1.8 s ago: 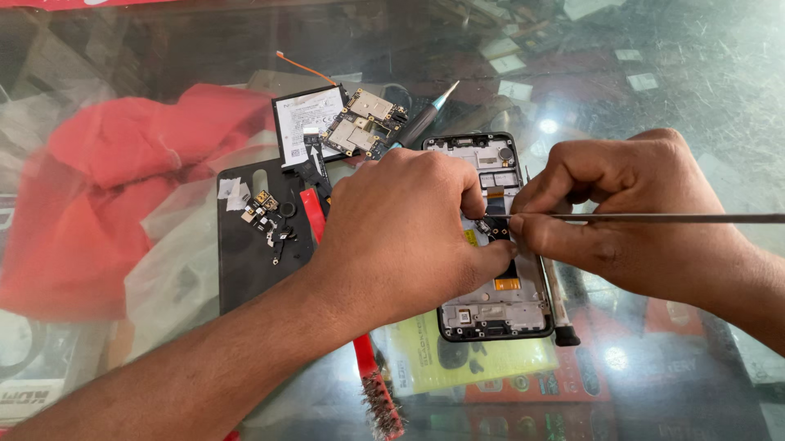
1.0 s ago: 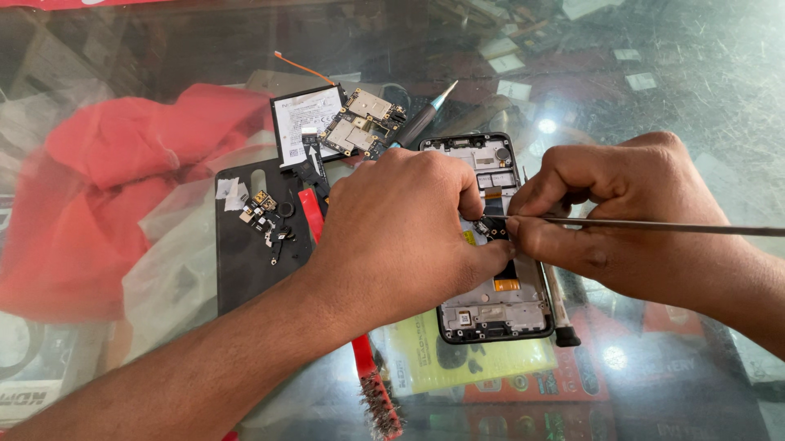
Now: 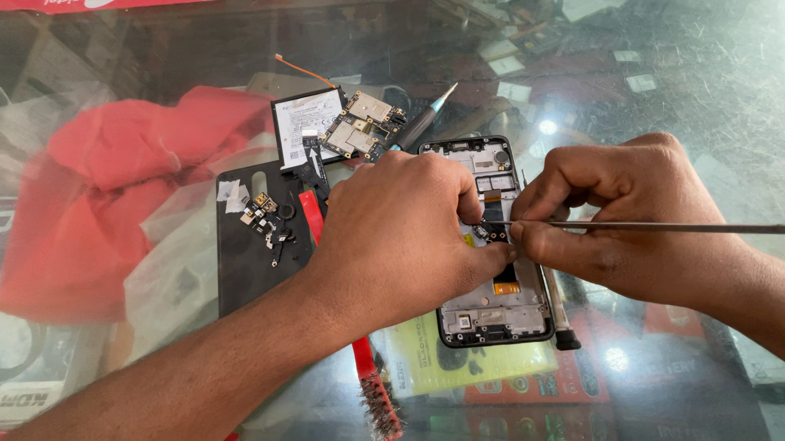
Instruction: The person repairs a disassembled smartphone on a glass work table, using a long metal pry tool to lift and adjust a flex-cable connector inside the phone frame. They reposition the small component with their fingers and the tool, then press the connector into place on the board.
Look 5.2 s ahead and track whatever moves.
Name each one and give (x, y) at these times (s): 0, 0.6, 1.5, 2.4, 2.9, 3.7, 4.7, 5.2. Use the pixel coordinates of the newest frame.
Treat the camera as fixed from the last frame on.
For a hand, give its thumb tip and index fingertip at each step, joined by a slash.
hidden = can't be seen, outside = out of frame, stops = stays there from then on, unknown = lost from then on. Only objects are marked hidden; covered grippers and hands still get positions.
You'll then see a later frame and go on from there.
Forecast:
long metal pry tool: (638, 227) (640, 228) (637, 224) (637, 224) (639, 190) (633, 196) (638, 213) (635, 222)
small black circuit board: (489, 234) (490, 233) (489, 231) (488, 232) (490, 229) (479, 222) (492, 243) (492, 246)
left hand: (497, 265)/(459, 236) (499, 263)/(463, 230) (497, 263)/(459, 237) (502, 263)/(461, 234) (501, 245)/(474, 215) (459, 227)/(470, 208) (456, 221)/(456, 217) (463, 218)/(459, 217)
right hand: (526, 235)/(547, 228) (528, 233)/(548, 231) (525, 229)/(547, 228) (526, 233)/(552, 231) (536, 194)/(534, 190) (564, 181)/(553, 180) (563, 232)/(556, 217) (554, 246)/(555, 232)

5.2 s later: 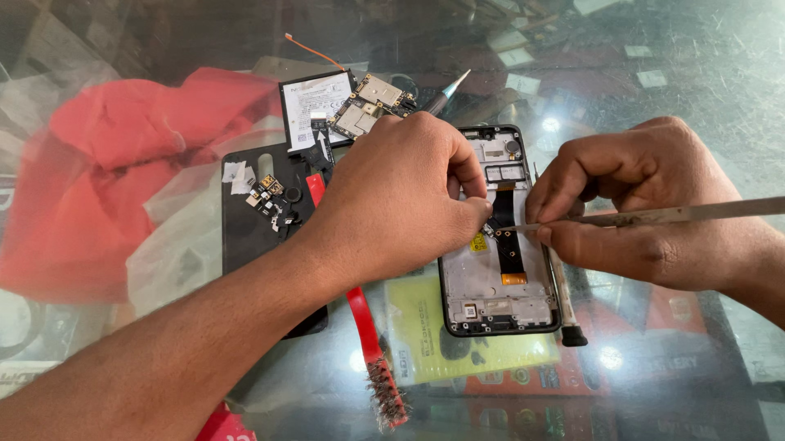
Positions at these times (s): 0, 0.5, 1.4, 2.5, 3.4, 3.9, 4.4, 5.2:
long metal pry tool: (643, 217) (642, 204) (645, 202) (640, 193) (642, 194) (640, 196) (640, 196) (639, 206)
right hand: (559, 239)/(561, 225) (551, 231)/(548, 220) (553, 234)/(551, 222) (555, 215)/(559, 212) (551, 221)/(556, 215) (551, 221)/(557, 217) (550, 220)/(556, 216) (554, 227)/(558, 214)

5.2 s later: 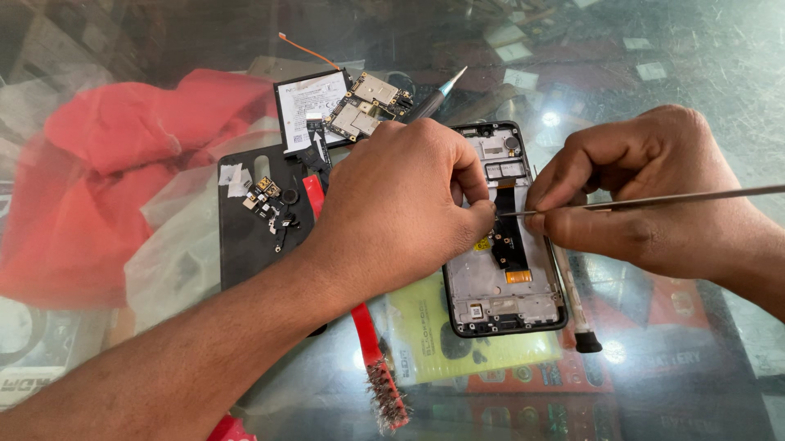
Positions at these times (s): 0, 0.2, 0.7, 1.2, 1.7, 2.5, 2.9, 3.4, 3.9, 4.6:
long metal pry tool: (640, 201) (641, 207) (643, 200) (642, 197) (644, 196) (644, 196) (644, 196) (644, 195) (642, 194) (645, 220)

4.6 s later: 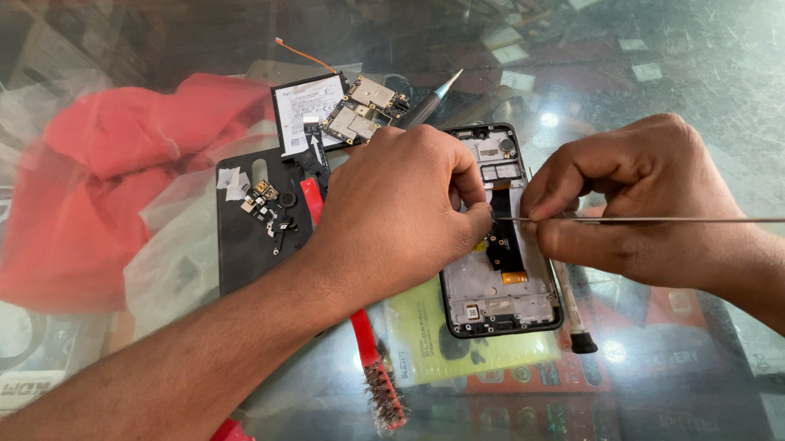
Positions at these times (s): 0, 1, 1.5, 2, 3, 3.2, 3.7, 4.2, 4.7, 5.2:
long metal pry tool: (640, 220) (639, 205) stops

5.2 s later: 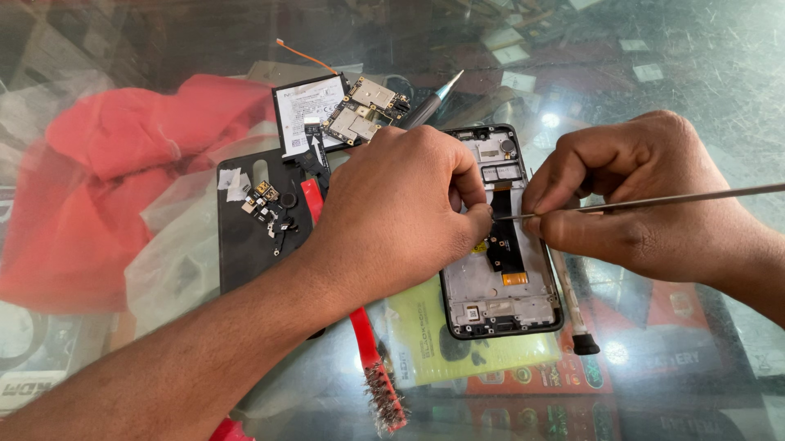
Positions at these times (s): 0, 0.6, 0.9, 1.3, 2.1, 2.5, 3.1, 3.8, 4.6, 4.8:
left hand: (478, 219)/(465, 220) (480, 219)/(465, 218) (479, 219)/(466, 219) (476, 214)/(470, 216) (481, 222)/(468, 217) (474, 217)/(468, 216) (461, 216)/(471, 211) (463, 218)/(472, 213) (465, 242)/(474, 217) (465, 242)/(474, 219)

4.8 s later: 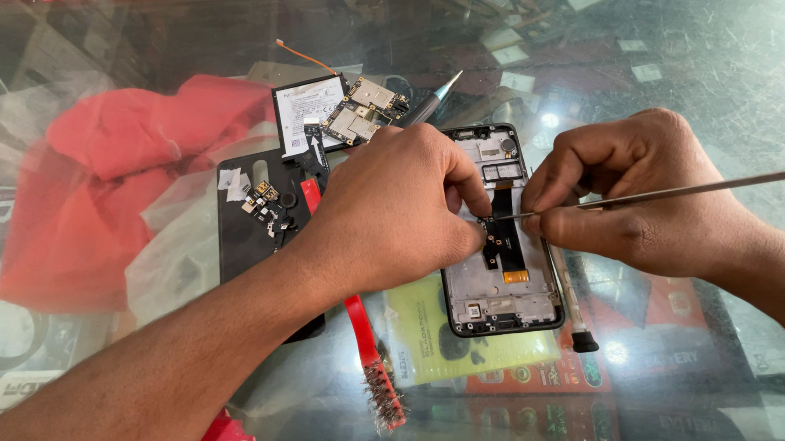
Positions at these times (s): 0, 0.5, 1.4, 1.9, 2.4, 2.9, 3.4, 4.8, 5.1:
long metal pry tool: (638, 197) (637, 198) (636, 196) (637, 197) (638, 200) (638, 207) (642, 236) (638, 248) (637, 249)
right hand: (544, 227)/(550, 212) (546, 227)/(552, 212) (548, 224)/(554, 212) (544, 225)/(550, 217) (546, 227)/(553, 212) (548, 229)/(548, 219) (548, 248)/(557, 233) (538, 239)/(553, 231) (538, 241)/(553, 233)

